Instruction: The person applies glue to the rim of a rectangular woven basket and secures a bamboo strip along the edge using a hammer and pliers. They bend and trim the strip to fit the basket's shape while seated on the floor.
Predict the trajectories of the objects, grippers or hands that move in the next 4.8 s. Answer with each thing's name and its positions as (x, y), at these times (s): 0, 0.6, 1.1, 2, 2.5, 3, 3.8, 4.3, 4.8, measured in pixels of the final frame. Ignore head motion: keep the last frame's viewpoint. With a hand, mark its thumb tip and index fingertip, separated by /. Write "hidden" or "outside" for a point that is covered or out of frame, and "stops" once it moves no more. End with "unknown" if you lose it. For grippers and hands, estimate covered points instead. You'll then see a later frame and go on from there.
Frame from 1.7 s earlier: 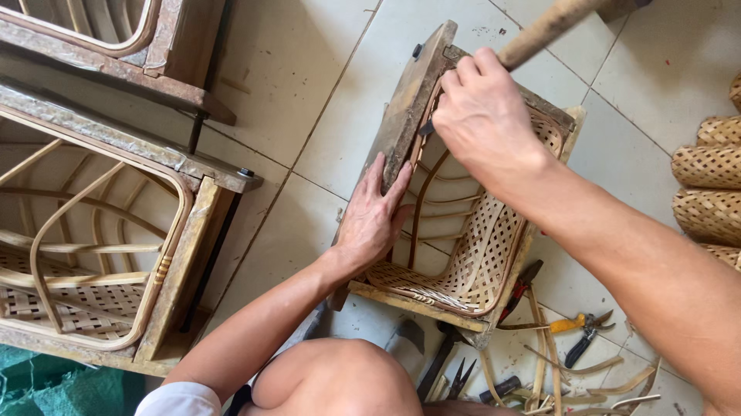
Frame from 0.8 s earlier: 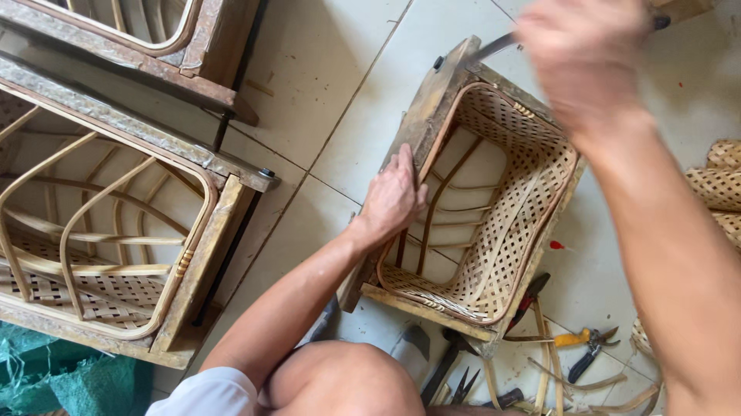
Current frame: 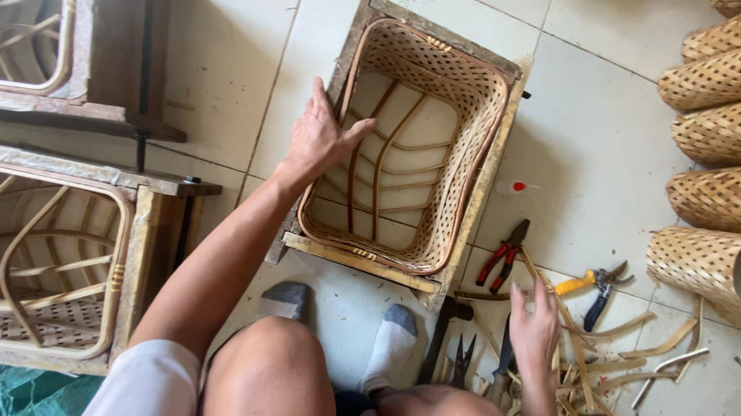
woven basket in wooden mold: (405, 150) (418, 148) (415, 145) (388, 138) (365, 133) stops
wooden mold with basket and bent cross braces: (64, 263) (64, 263) (64, 263) (64, 263) (64, 263) (64, 263) (64, 263) outside outside
long bamboo strip: hidden hidden hidden hidden hidden (39, 345) (309, 207) (295, 244) (281, 278)
left hand: (364, 125)/(311, 81) (354, 110)/(328, 96) (215, 388)/(222, 381) outside (78, 392)/(63, 395) (47, 364)/(40, 349) outside outside (7, 148)/(4, 190)
right hand: (513, 290)/(539, 282) (479, 165)/(490, 163) (476, 152)/(484, 146) unknown

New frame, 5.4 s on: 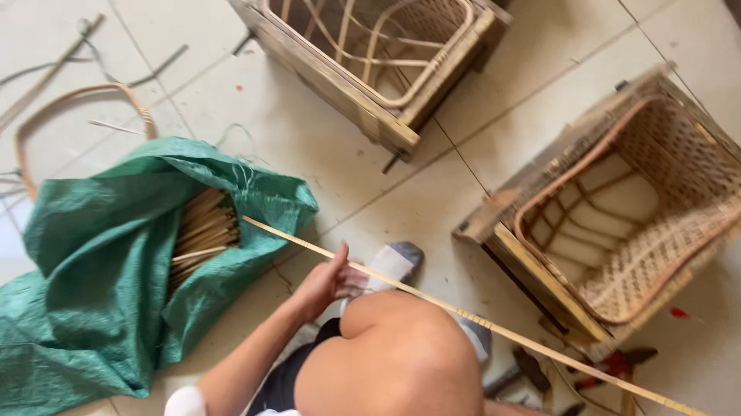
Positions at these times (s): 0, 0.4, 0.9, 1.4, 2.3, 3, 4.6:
long bamboo strip: (475, 319) (524, 303) (482, 386) (441, 411) (532, 257) (508, 258) (466, 273)
left hand: (343, 242)/(357, 257) (376, 188)/(379, 172) (467, 42)/(472, 23) (572, 150)/(592, 144) (577, 139)/(620, 100) (537, 144)/(583, 97) (498, 336)/(499, 328)
right hand: (672, 306)/(669, 296) (740, 359)/(740, 345) outside outside (688, 234)/(724, 226) (608, 241)/(655, 224) (579, 272)/(622, 254)

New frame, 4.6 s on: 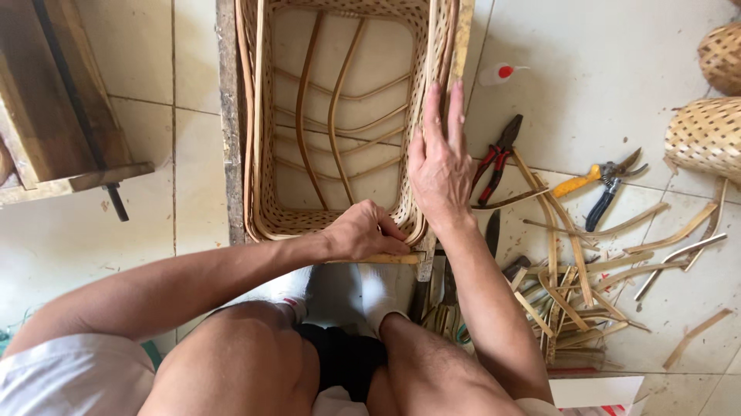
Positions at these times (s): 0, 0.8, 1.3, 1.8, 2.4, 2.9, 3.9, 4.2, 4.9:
woven basket in wooden mold: (342, 116) (342, 116) (342, 116) (342, 116) (357, 118) (376, 93) (363, 90) (363, 90) (370, 93)
long bamboo strip: (324, 235) (340, 241) (332, 235) (336, 240) (345, 240) (361, 224) (347, 218) (347, 210) (359, 221)
left hand: (401, 253)/(402, 240) outside outside (365, 1)/outside (428, 5)/outside (290, 7)/outside (281, 10)/outside outside outside
right hand: (420, 133)/(436, 86) (416, 137)/(462, 92) (415, 114)/(462, 85) (441, 64)/(483, 32) (452, 27)/(474, 4) (287, 221)/(294, 209) outside outside outside

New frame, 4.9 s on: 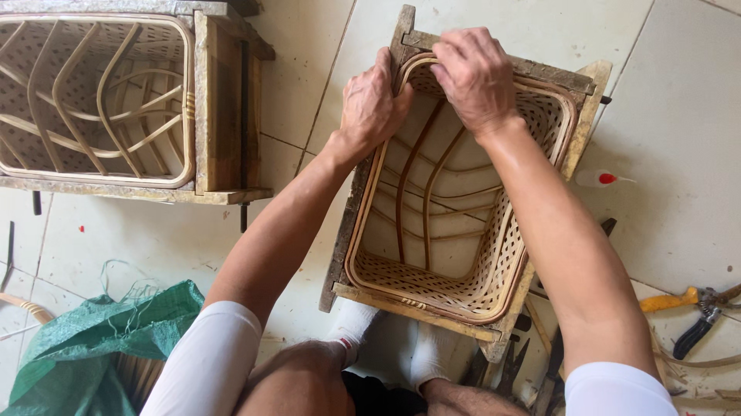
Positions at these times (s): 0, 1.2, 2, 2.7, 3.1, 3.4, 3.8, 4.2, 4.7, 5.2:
woven basket in wooden mold: (457, 191) (459, 177) (457, 183) (450, 195) (437, 188) (441, 185) (461, 192) (462, 196) (465, 198) (470, 194)
long bamboo strip: (423, 300) (434, 298) (419, 296) (418, 304) (406, 299) (410, 292) (426, 301) (425, 309) (426, 310) (432, 307)
pruning shears with yellow and black handles: (700, 307) (700, 307) (700, 307) (700, 307) (700, 307) (700, 307) (717, 305) outside (494, 168) (503, 148)
left hand: (405, 83)/(388, 60) (402, 78)/(383, 50) (399, 86)/(383, 47) (464, 80)/(488, 74) (452, 71)/(464, 81) (465, 67)/(470, 71) (472, 80)/(492, 78) (480, 83)/(496, 82) (485, 87)/(496, 81) (483, 88)/(503, 80)
right hand: (436, 62)/(440, 49) (358, 304)/(364, 267) (521, 94)/(525, 87) (524, 89)/(526, 86) (569, 267)/(576, 255) (661, 296)/(691, 316) (671, 280)/(684, 309) (696, 323)/(682, 300) (458, 192)/(459, 193) (470, 177)/(468, 173)

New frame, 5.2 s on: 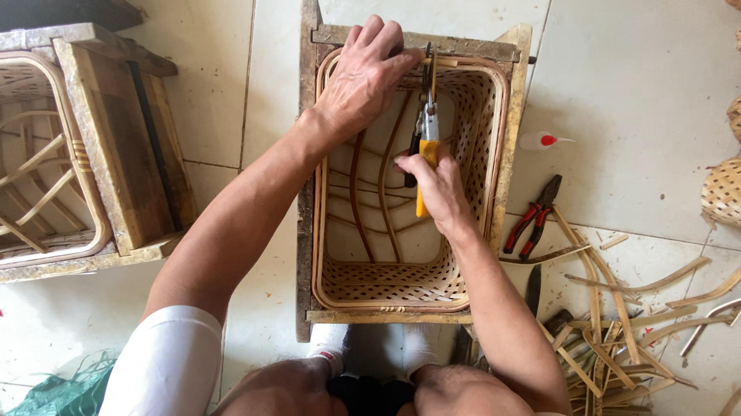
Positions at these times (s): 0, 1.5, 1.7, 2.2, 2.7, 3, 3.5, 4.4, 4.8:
woven basket in wooden mold: (411, 179) (400, 183) (398, 185) (395, 185) (393, 184) (393, 184) (393, 184) (395, 160) (382, 182)
long bamboo strip: (394, 304) (389, 303) (387, 304) (385, 302) (383, 305) (389, 299) (391, 298) (402, 281) (399, 295)
pruning shears with yellow and black handles: (427, 129) (661, 170) (625, 174) (602, 174) stops
left hand: (399, 65)/(418, 53) (384, 58)/(422, 52) (384, 56)/(432, 57) (412, 82)/(407, 68) (406, 91)/(401, 69) (409, 95)/(411, 77) (409, 92)/(412, 81) (410, 66)/(403, 61) (389, 82)/(389, 71)
right hand: (407, 161)/(406, 156) (609, 175)/(641, 145) (599, 177)/(636, 182) (468, 130)/(457, 122) (425, 70)/(424, 83) (427, 72)/(432, 72) (428, 76)/(433, 76) (481, 87)/(498, 96) (441, 96)/(476, 61)

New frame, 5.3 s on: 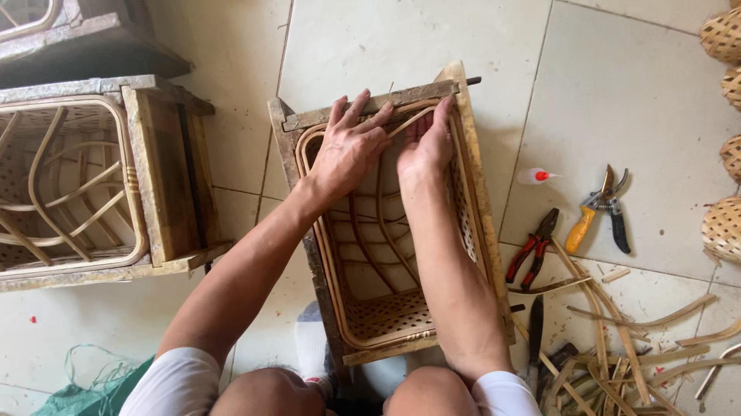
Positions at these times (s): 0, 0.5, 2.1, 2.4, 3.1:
woven basket in wooden mold: (388, 222) (400, 230) (386, 217) (386, 215) (388, 210)
long bamboo strip: (399, 336) (408, 341) (413, 329) (418, 322) (413, 318)
left hand: (386, 146)/(384, 142) (384, 142)/(388, 139) (377, 136)/(372, 133) unknown
right hand: (452, 104)/(437, 102) (402, 152)/(403, 150) (400, 356)/(387, 312) (370, 353)/(356, 325) (471, 351)/(494, 342)

